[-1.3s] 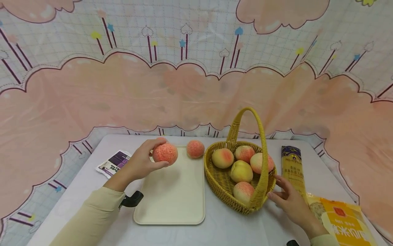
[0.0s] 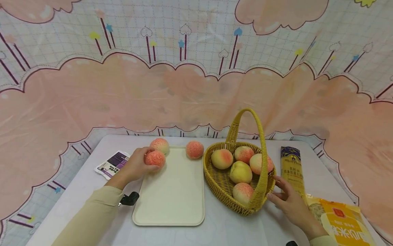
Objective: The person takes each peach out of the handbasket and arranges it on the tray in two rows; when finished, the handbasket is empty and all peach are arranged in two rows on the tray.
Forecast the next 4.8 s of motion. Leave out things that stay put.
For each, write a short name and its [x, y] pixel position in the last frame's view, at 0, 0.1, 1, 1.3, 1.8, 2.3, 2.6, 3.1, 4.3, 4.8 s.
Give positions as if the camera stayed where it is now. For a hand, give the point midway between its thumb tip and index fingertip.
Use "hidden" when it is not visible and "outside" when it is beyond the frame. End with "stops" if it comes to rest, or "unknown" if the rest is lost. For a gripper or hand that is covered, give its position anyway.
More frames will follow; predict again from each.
left hand: [153, 158] [153, 158] [153, 159] [153, 159] [153, 159] [154, 159] [155, 157] [175, 158] [235, 155] [249, 158]

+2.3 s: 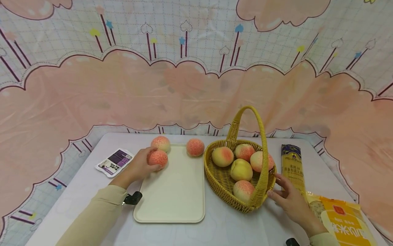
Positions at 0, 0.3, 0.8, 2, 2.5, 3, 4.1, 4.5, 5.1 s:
left hand: [155, 157] [156, 155] [175, 156] [235, 153] [250, 156] [258, 157] stops

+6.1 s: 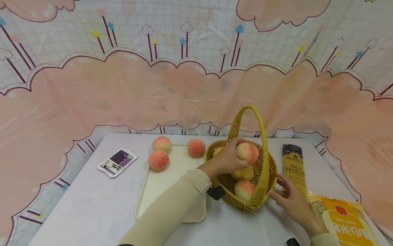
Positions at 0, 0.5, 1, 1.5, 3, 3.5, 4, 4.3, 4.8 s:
pink and cream peach: [247, 153] [228, 151] [211, 151] [190, 149] [193, 161] [194, 161] stops
left hand: [242, 150] [225, 148] [205, 149] [184, 148] [187, 162] [189, 161] [191, 160] [192, 160] [192, 150]

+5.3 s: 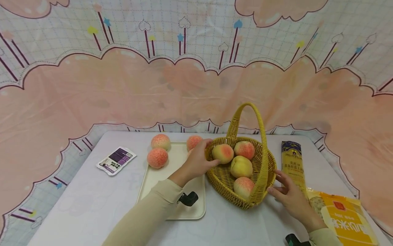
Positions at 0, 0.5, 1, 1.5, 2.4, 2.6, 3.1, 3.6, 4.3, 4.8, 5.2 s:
yellow peach with red blush: [241, 167] [241, 167] [241, 167] [244, 167] [243, 168] [243, 168] [244, 166] [241, 164] [237, 162] [225, 156] [214, 153]
left hand: [212, 150] [232, 156] [241, 157] [243, 161] [243, 166] [242, 166] [242, 162] [238, 161] [234, 161] [222, 154] [211, 150]

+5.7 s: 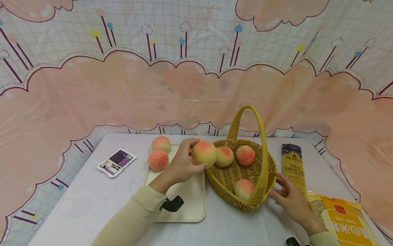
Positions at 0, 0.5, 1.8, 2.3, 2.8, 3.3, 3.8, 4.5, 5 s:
yellow peach with red blush: [204, 154] [187, 154] [153, 161] [149, 168] [150, 173] [152, 178] stops
left hand: [199, 153] [182, 154] [146, 160] [142, 166] [144, 171] [146, 176] [147, 178] [147, 179] [145, 175]

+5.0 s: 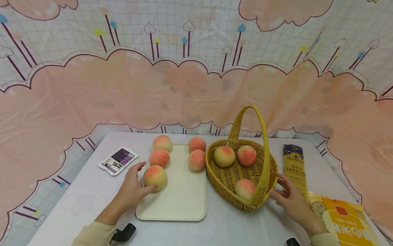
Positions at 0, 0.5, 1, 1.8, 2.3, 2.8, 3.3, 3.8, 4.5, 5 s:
pink and cream peach: [246, 189] [246, 189] [246, 189] [246, 189] [246, 189] [246, 189] [246, 189] [246, 189] [241, 180] [229, 173]
left hand: [147, 173] [164, 170] [200, 168] [241, 171] [249, 176] [248, 181] [246, 184] [245, 186] [239, 175] [227, 167]

